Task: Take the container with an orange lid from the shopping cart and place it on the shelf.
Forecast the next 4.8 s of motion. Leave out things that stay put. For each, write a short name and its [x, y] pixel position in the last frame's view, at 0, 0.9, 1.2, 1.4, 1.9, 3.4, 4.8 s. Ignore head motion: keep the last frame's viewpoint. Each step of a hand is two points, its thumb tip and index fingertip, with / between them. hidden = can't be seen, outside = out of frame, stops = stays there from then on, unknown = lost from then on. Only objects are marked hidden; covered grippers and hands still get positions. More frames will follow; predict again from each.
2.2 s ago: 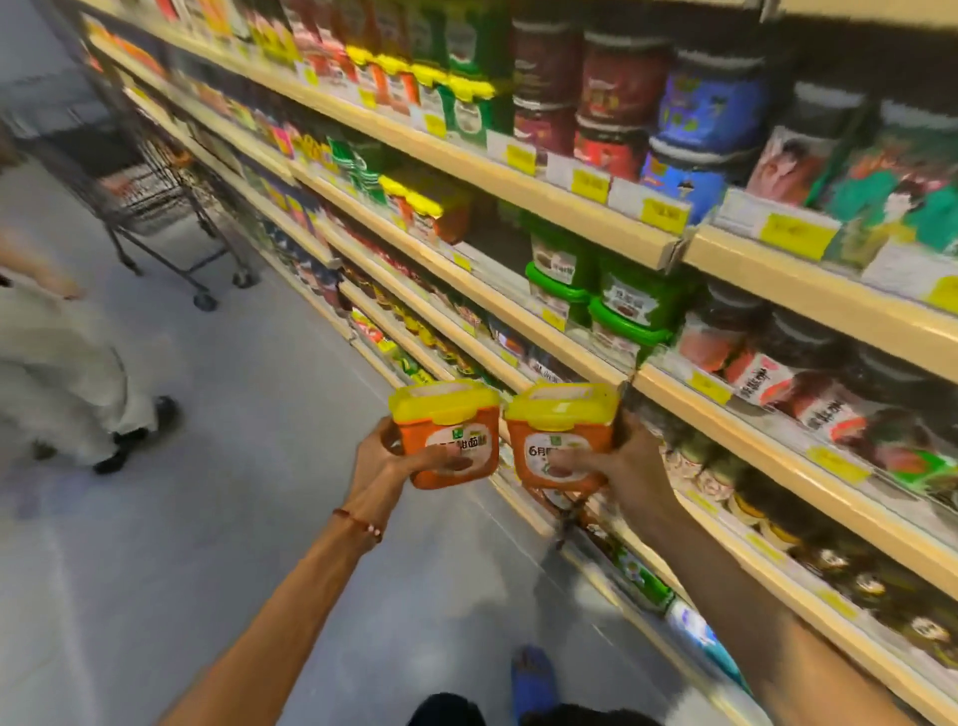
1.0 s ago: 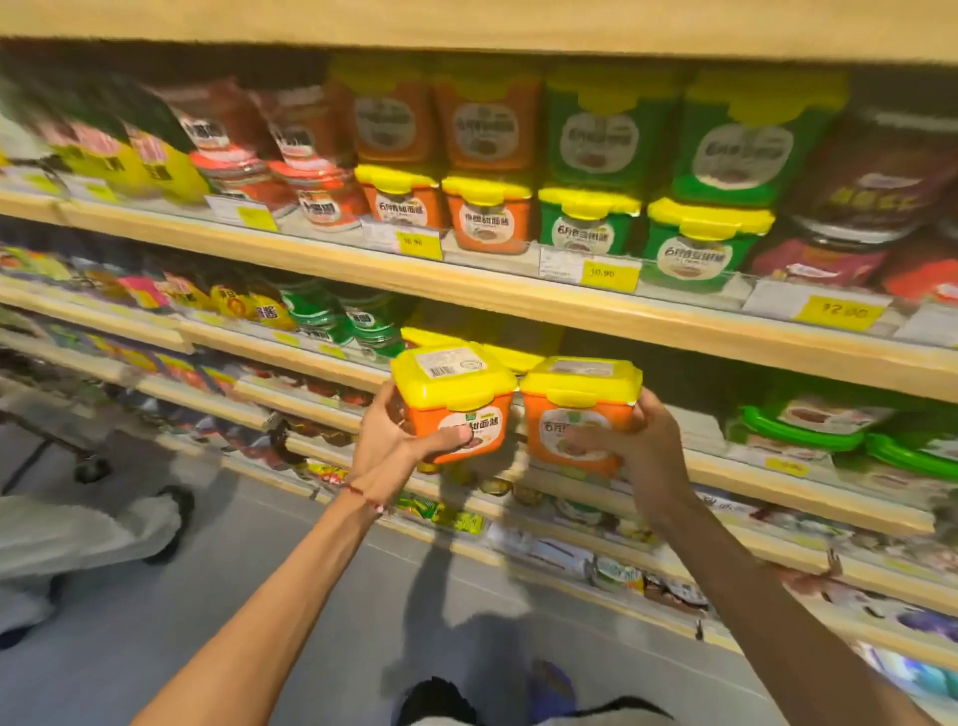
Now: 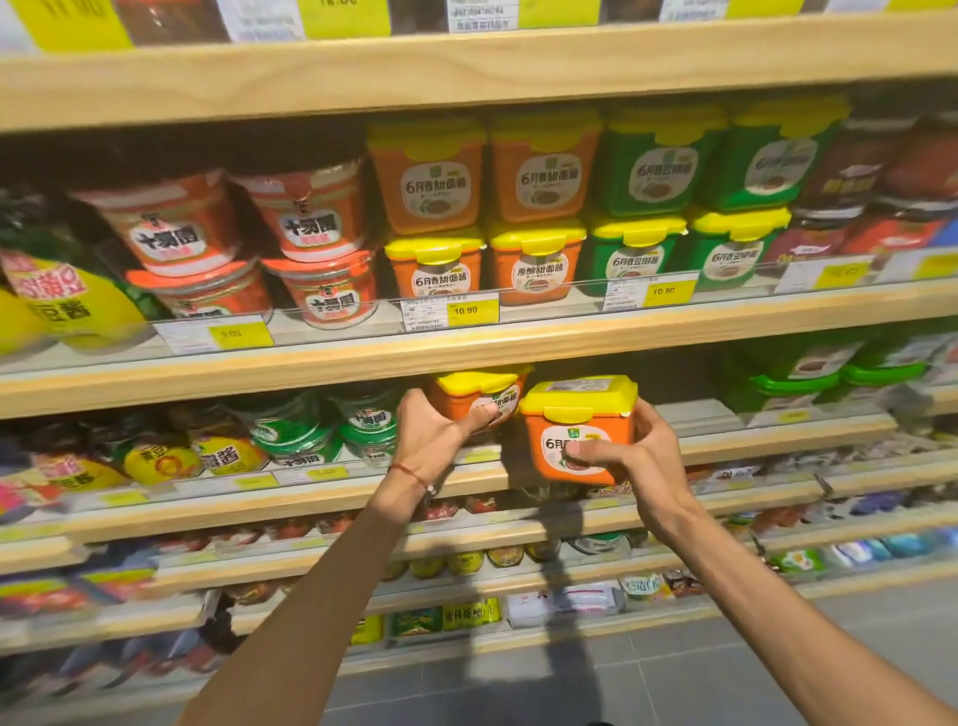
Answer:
orange tub with yellow lid: [482, 398] [460, 392] [459, 388] [458, 386] [451, 393] stops
orange tub with yellow lid: [579, 428] [584, 442] [581, 452] [574, 453] [579, 445] [572, 385] [585, 397]
left hand: [495, 413]/[455, 398] [468, 401]/[437, 402] [463, 394]/[434, 401] [459, 397]/[422, 400] [485, 449]/[488, 422] [552, 391]/[521, 390] [937, 675]/[885, 614]
right hand: [574, 457]/[595, 402] [578, 473]/[600, 408] [574, 483]/[594, 418] [566, 487]/[588, 418] [568, 478]/[591, 409] [593, 422]/[589, 391] outside

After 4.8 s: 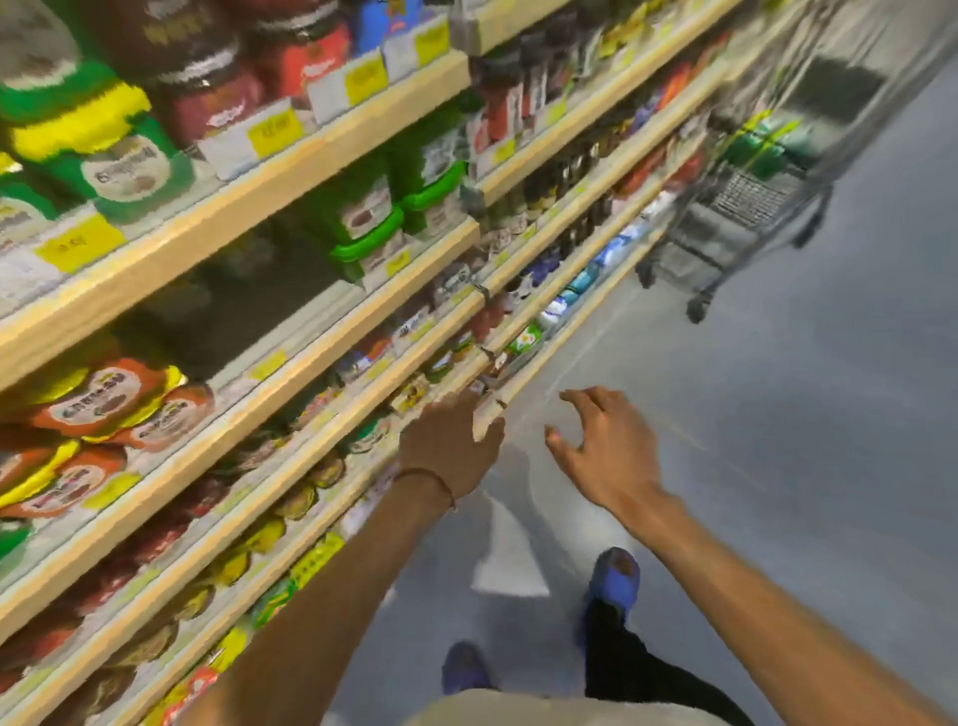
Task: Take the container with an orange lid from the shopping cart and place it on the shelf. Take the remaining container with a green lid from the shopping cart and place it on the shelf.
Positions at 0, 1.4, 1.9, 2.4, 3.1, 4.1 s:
green tub with yellow lid: hidden [798, 139] [798, 139] [798, 139] [795, 138] [782, 164]
left hand: [500, 417]/[478, 390] [925, 93]/[887, 104] [925, 52]/[892, 57] [863, 75]/[838, 88] [800, 143]/[769, 162] [791, 157]/[766, 170]
right hand: [547, 430]/[563, 405] outside [951, 47]/[946, 48] [881, 61]/[872, 67] [819, 120]/[811, 125] [794, 148]/[787, 150]

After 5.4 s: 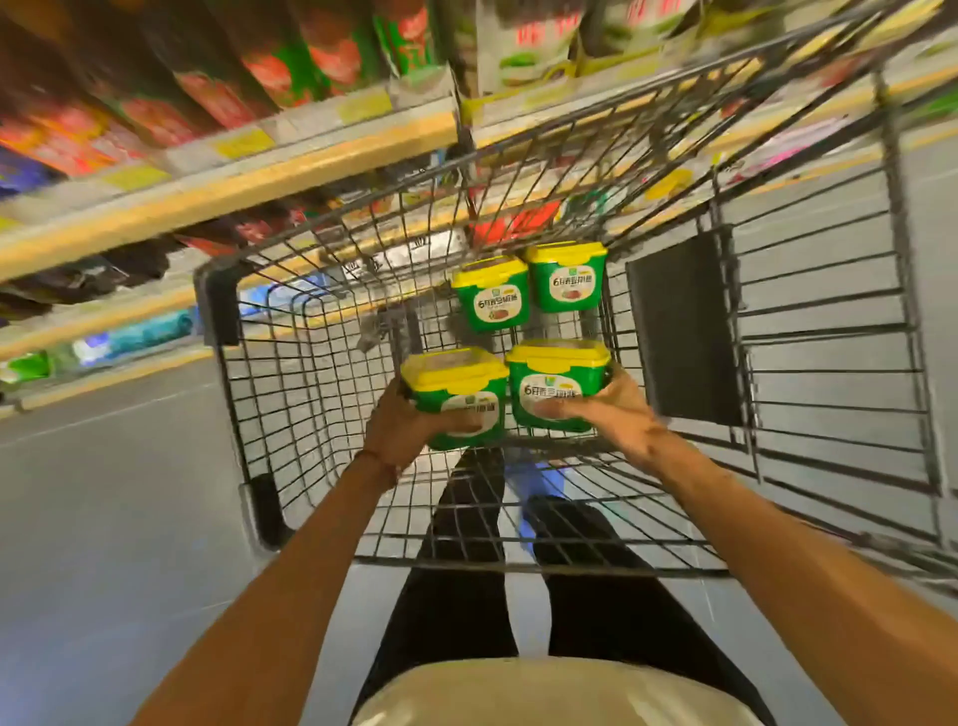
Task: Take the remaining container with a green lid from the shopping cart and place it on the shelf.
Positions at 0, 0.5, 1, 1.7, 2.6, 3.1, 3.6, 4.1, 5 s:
green tub with yellow lid: [455, 397] [356, 570] outside outside outside outside outside hidden outside
green tub with yellow lid: [558, 385] [550, 433] [200, 673] outside outside outside outside outside outside
left hand: [482, 429]/[451, 379] [411, 614]/[350, 513] outside outside outside outside outside outside outside
right hand: [541, 416]/[564, 367] [551, 576]/[566, 435] outside outside outside outside outside outside outside

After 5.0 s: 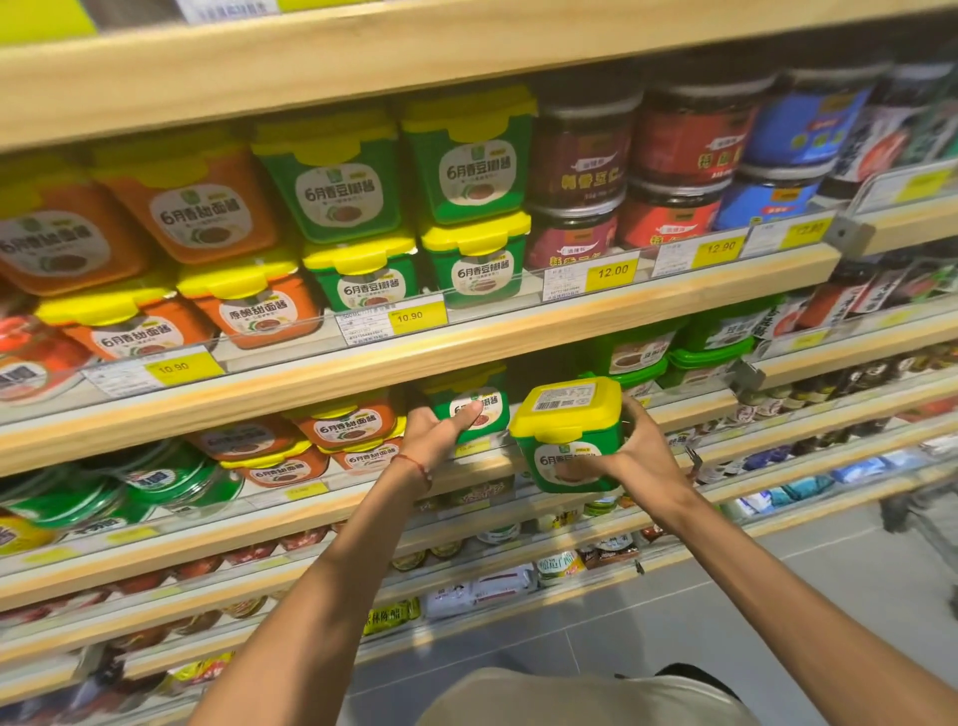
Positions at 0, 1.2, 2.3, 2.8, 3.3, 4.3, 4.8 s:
green tub with yellow lid: [469, 407] [463, 420] [441, 424] stops
green tub with yellow lid: [570, 434] [552, 436] [550, 418] [542, 404] [542, 400] [535, 380] [533, 379]
left hand: [479, 408]/[466, 429] [460, 429]/[422, 421] [526, 439]/[524, 410] [522, 424]/[509, 398] [524, 414]/[482, 384] [515, 398]/[486, 387] [513, 398]/[505, 398]
right hand: [556, 471]/[592, 397] [547, 469]/[574, 405] [543, 435]/[553, 394] [545, 412]/[552, 380] [539, 401]/[560, 389] [570, 394]/[573, 386] [547, 398]/[544, 387]

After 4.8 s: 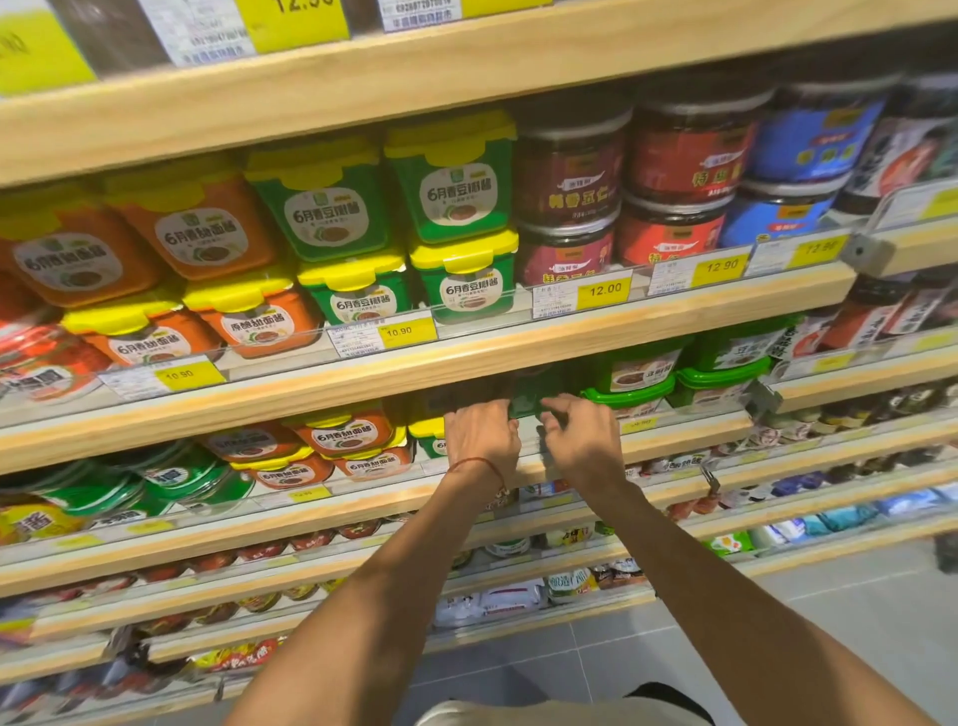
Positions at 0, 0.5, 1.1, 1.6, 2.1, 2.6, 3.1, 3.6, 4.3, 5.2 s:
green tub with yellow lid: [534, 394] [528, 393] [536, 390] [537, 399] [537, 413] [537, 413] [537, 413] hidden hidden hidden
left hand: [512, 412]/[505, 411] [504, 424]/[509, 394] [516, 450]/[521, 399] [531, 487]/[521, 430] [540, 470]/[531, 447] [648, 514]/[642, 476] outside outside outside outside
right hand: [547, 414]/[546, 402] [557, 415]/[555, 390] [560, 432]/[561, 397] [566, 458]/[561, 439] [581, 459]/[566, 428] [710, 524]/[709, 494] outside outside outside outside

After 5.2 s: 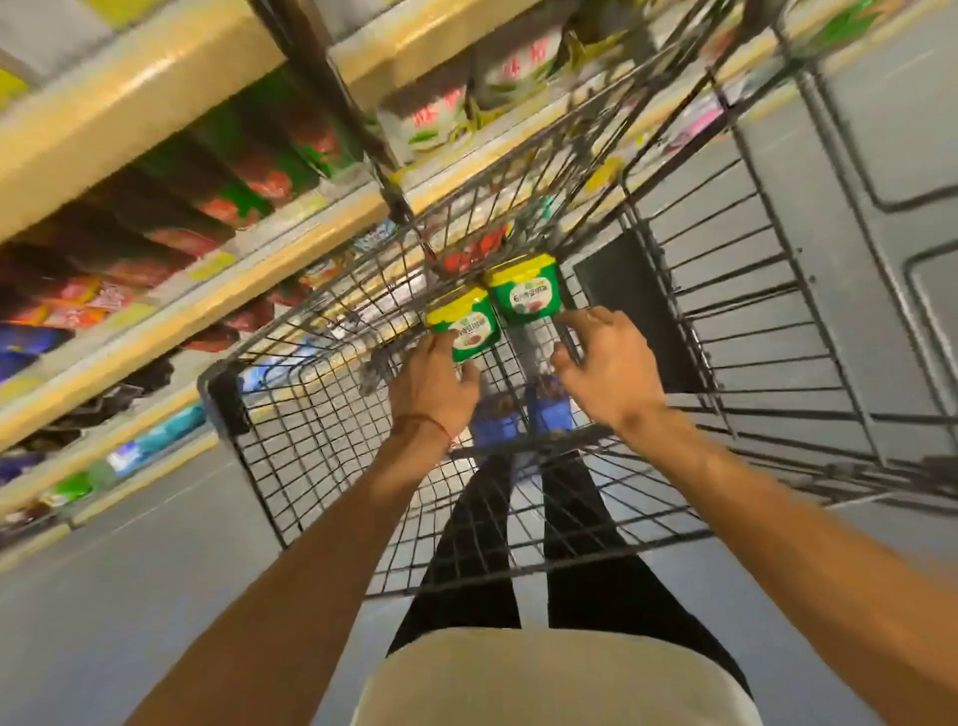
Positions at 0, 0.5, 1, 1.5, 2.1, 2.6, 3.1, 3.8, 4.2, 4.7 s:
green tub with yellow lid: [464, 322] [459, 321] [462, 322] [455, 346] [455, 352] [443, 387] [390, 563] outside outside outside
green tub with yellow lid: [525, 289] [524, 287] [523, 288] [518, 301] [517, 306] [526, 360] [540, 462] outside outside outside
left hand: [470, 359]/[453, 328] [472, 330]/[440, 337] [481, 326]/[463, 313] [472, 353]/[455, 338] [470, 358]/[452, 339] [459, 394]/[434, 368] [424, 606]/[356, 538] outside outside outside
right hand: [564, 350]/[566, 329] [519, 315]/[542, 291] [502, 313]/[533, 285] [499, 320]/[510, 300] [499, 328]/[507, 305] [509, 387]/[508, 361] [544, 580]/[514, 452] outside outside outside

